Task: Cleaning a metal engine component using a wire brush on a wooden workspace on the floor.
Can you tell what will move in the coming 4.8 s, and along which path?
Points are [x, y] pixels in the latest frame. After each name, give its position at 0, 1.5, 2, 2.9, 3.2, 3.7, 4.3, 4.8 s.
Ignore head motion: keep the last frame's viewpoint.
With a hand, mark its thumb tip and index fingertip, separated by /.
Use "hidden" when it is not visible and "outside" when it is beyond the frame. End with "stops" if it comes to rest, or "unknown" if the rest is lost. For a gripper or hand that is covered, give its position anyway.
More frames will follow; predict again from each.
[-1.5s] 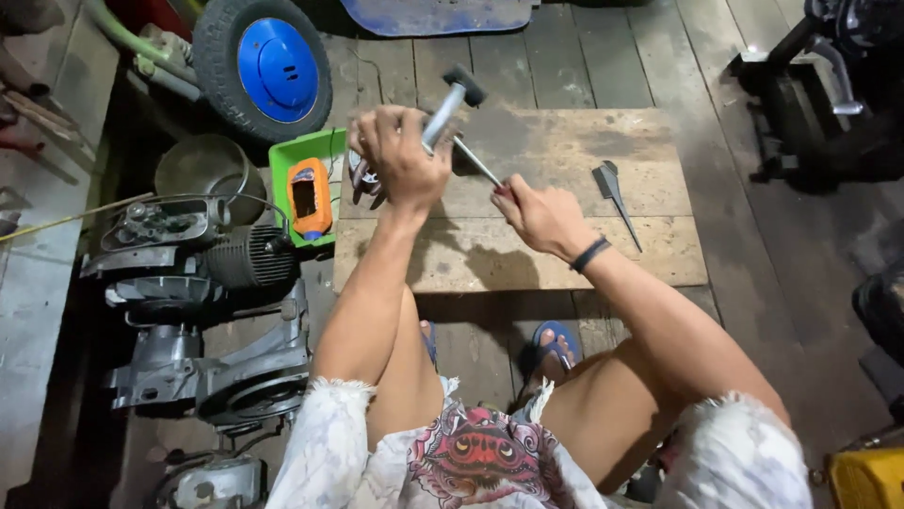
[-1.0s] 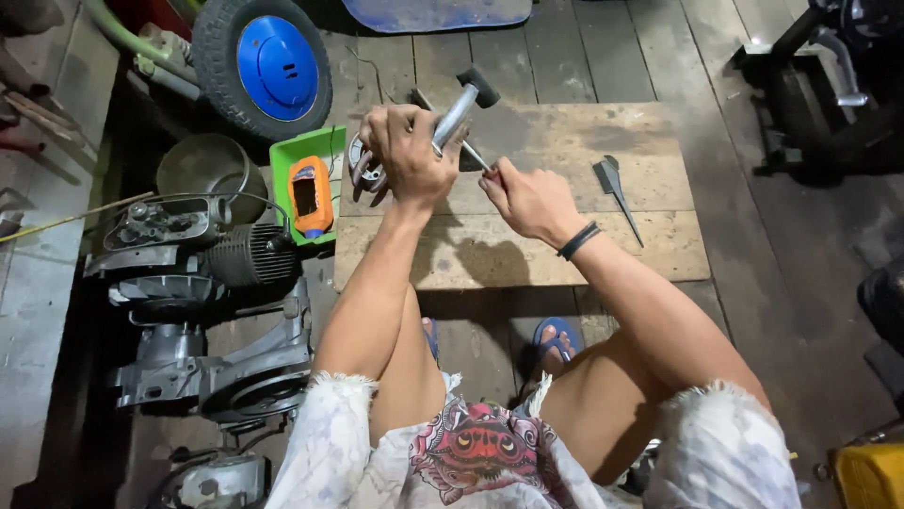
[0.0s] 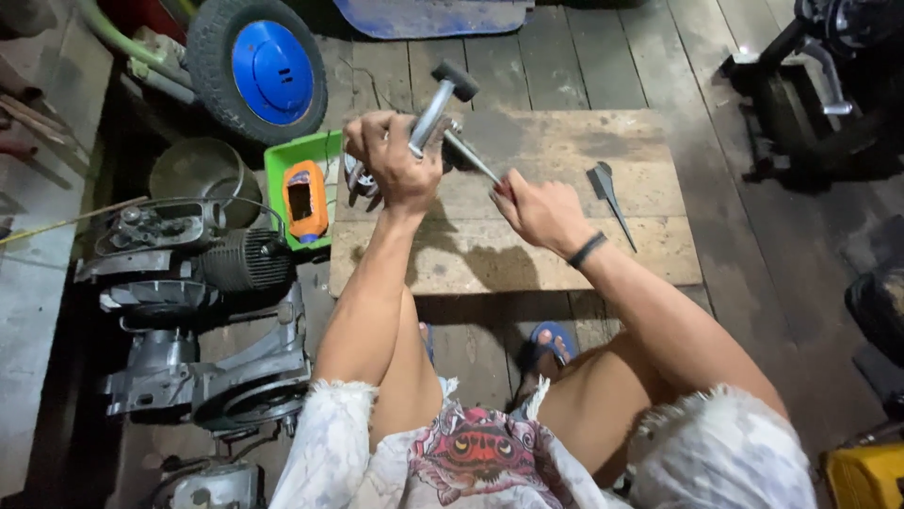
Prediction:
red-handled wire brush: [476, 161] [477, 172] [489, 171] [489, 176] [488, 177] [490, 180] [527, 188] [491, 163]
metal engine component with kick-start lever: [427, 127] [423, 133] [436, 136] [435, 144] [425, 138] [411, 136] [423, 137] [453, 142]
left hand: [441, 121]/[414, 133] [435, 129]/[413, 134] [455, 131]/[428, 138] [452, 134]/[424, 139] [442, 129]/[413, 131] [431, 123]/[401, 128] [447, 119]/[412, 125] [476, 133]/[444, 134]
right hand: [496, 200]/[514, 193] [504, 214]/[517, 204] [511, 214]/[528, 211] [504, 207]/[526, 211] [507, 214]/[528, 218] [514, 215]/[536, 218] [555, 226]/[556, 204] [510, 194]/[516, 183]

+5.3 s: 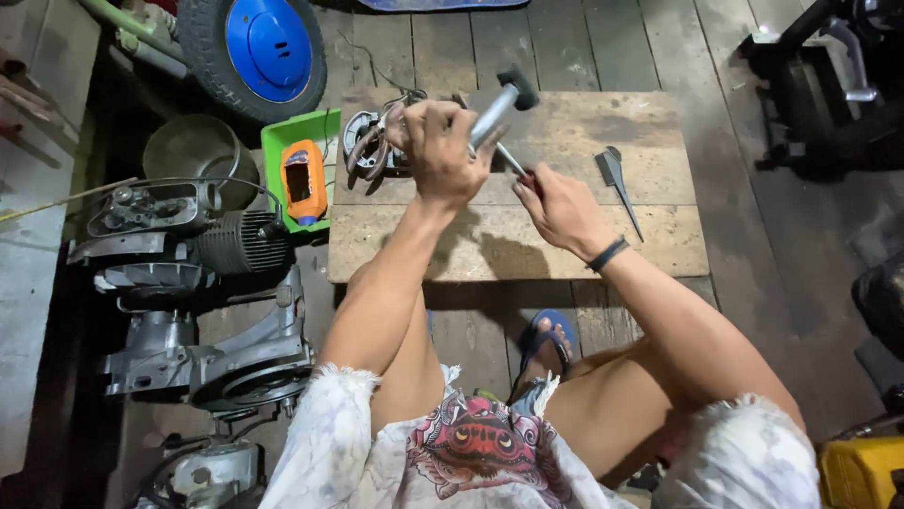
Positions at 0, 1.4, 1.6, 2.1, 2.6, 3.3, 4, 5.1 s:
red-handled wire brush: [508, 158] [481, 154] [498, 163] [497, 153] [495, 155] [505, 163] [500, 158] [505, 168]
metal engine component with kick-start lever: [480, 130] [440, 123] [443, 122] [464, 122] [467, 124] [448, 115] [481, 129] [460, 127]
left hand: [499, 123]/[472, 127] [455, 111]/[429, 125] [457, 112]/[424, 128] [480, 113]/[453, 124] [486, 119]/[454, 127] [455, 103]/[433, 113] [492, 124]/[467, 131] [478, 123]/[450, 127]
right hand: [519, 191]/[531, 186] [494, 193]/[504, 180] [512, 207]/[522, 187] [515, 193]/[523, 176] [509, 192]/[521, 180] [529, 204]/[535, 191] [507, 181]/[515, 168] [527, 215]/[539, 200]

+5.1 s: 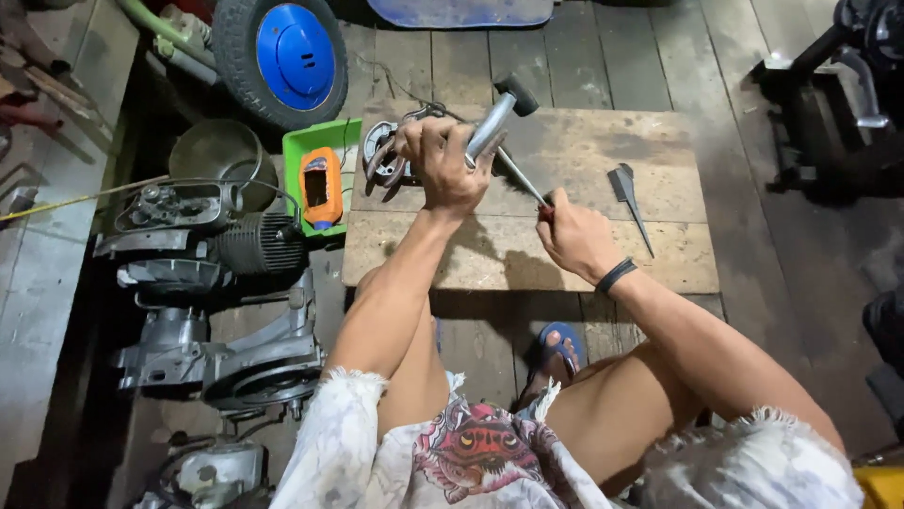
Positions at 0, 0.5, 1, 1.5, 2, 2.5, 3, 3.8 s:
red-handled wire brush: [521, 180] [511, 170] [508, 163] [580, 187] [611, 133] [581, 81] [595, 80] [593, 77]
metal engine component with kick-start lever: [480, 139] [479, 135] [476, 133] [434, 126] [434, 127] [506, 145] [523, 149] [524, 151]
left hand: [498, 135]/[471, 138] [494, 128]/[470, 131] [489, 125]/[466, 132] [452, 112]/[419, 124] [455, 115]/[420, 120] [521, 144]/[490, 146] [539, 150]/[512, 151] [533, 165]/[521, 153]
right hand: [541, 226]/[553, 212] [523, 210]/[535, 200] [522, 202]/[534, 193] [602, 220]/[610, 210] [601, 178]/[611, 182] [555, 119]/[561, 127] [560, 119]/[575, 126] [555, 118]/[572, 126]

